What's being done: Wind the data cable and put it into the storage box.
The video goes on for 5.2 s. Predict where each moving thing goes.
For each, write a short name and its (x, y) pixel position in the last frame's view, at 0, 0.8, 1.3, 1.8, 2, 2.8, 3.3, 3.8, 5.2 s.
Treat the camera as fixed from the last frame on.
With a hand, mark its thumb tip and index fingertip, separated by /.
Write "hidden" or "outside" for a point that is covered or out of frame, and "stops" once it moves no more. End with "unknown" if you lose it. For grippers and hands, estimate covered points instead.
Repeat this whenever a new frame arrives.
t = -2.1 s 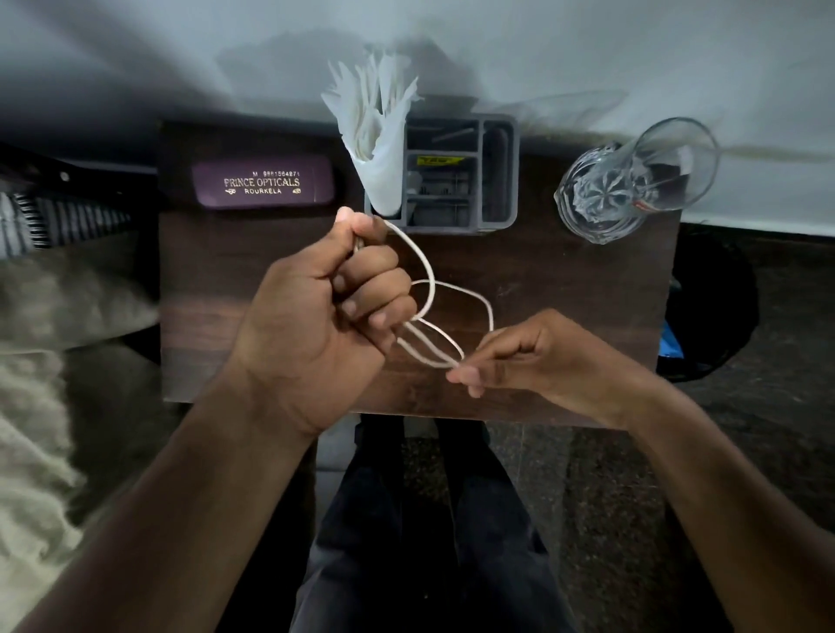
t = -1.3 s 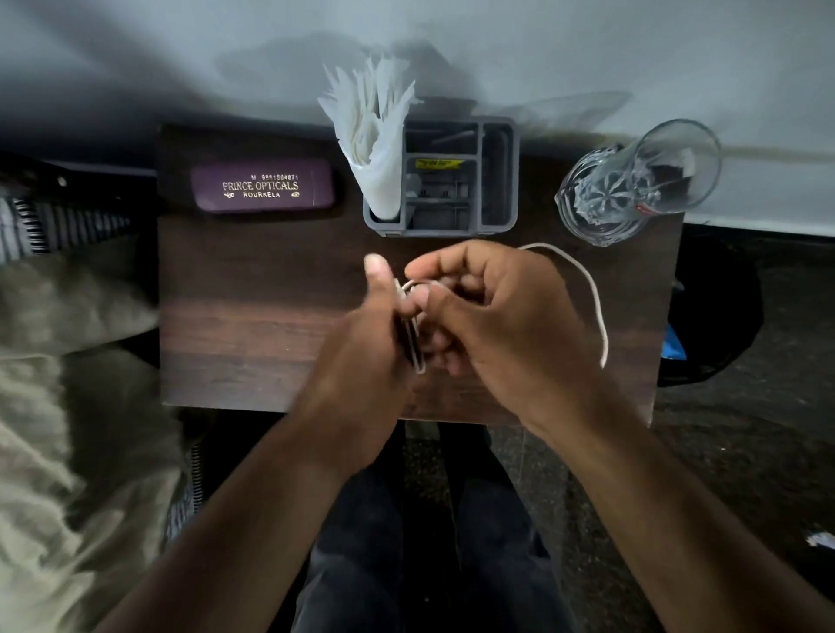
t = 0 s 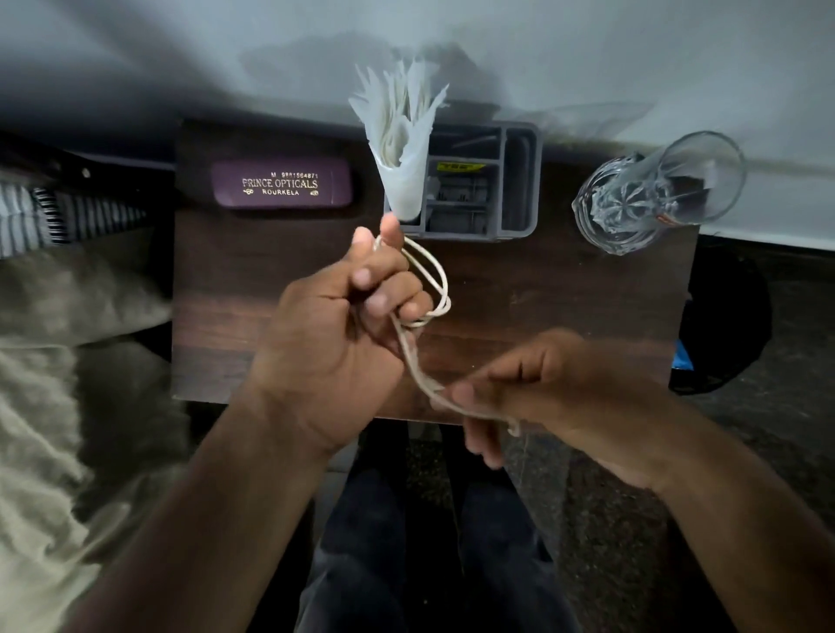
white data cable: (423, 300) (421, 282) (425, 295) (430, 318) (432, 322) (440, 302) (459, 299) (490, 322) (548, 165)
left hand: (379, 233)/(405, 227) (424, 269)/(461, 318) (392, 255)/(438, 232) (400, 248)/(434, 320) (385, 234)/(411, 320) (402, 220)/(428, 310) (447, 180)/(440, 288) (494, 208)/(519, 286) (520, 179)/(520, 133)
right hand: (459, 388)/(460, 424) (444, 283)/(438, 257) (461, 369)/(455, 349) (445, 287)/(439, 262) (450, 282)/(446, 276) (461, 280)/(427, 277) (460, 294)/(438, 265) (488, 302)/(461, 246) (586, 117)/(588, 118)

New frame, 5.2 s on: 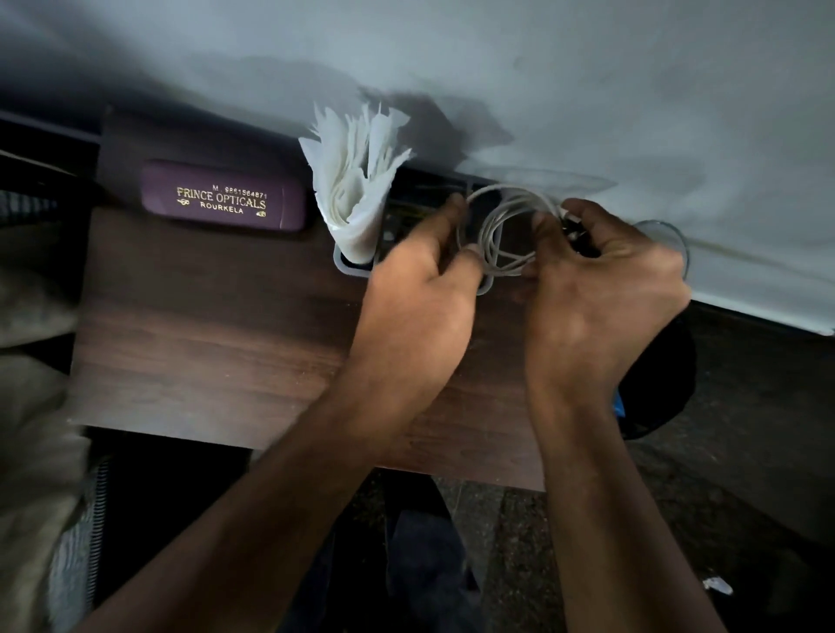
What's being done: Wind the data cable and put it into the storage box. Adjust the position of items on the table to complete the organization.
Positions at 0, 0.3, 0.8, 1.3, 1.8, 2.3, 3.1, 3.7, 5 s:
white data cable: (509, 231) (518, 237) (506, 224) (487, 213) (482, 241) stops
grey storage box with tissues: (415, 219) (415, 219) (415, 219) (415, 219) (415, 219) (419, 227) (424, 225) (425, 244) (418, 244)
left hand: (478, 246)/(483, 195) (485, 258)/(477, 233) (476, 268)/(478, 234) (463, 324)/(450, 247) (320, 304)/(329, 265) (358, 305)/(342, 220) (352, 246)/(350, 218) (353, 266)/(349, 227) (107, 211)/(120, 202)
right hand: (550, 194)/(552, 194) (543, 219)/(563, 206) (526, 195)/(536, 185) (466, 216)/(477, 206) (506, 274)/(509, 253) (505, 270)/(492, 284) (538, 303)/(539, 300) (500, 290)/(486, 291) (210, 266)/(310, 200)

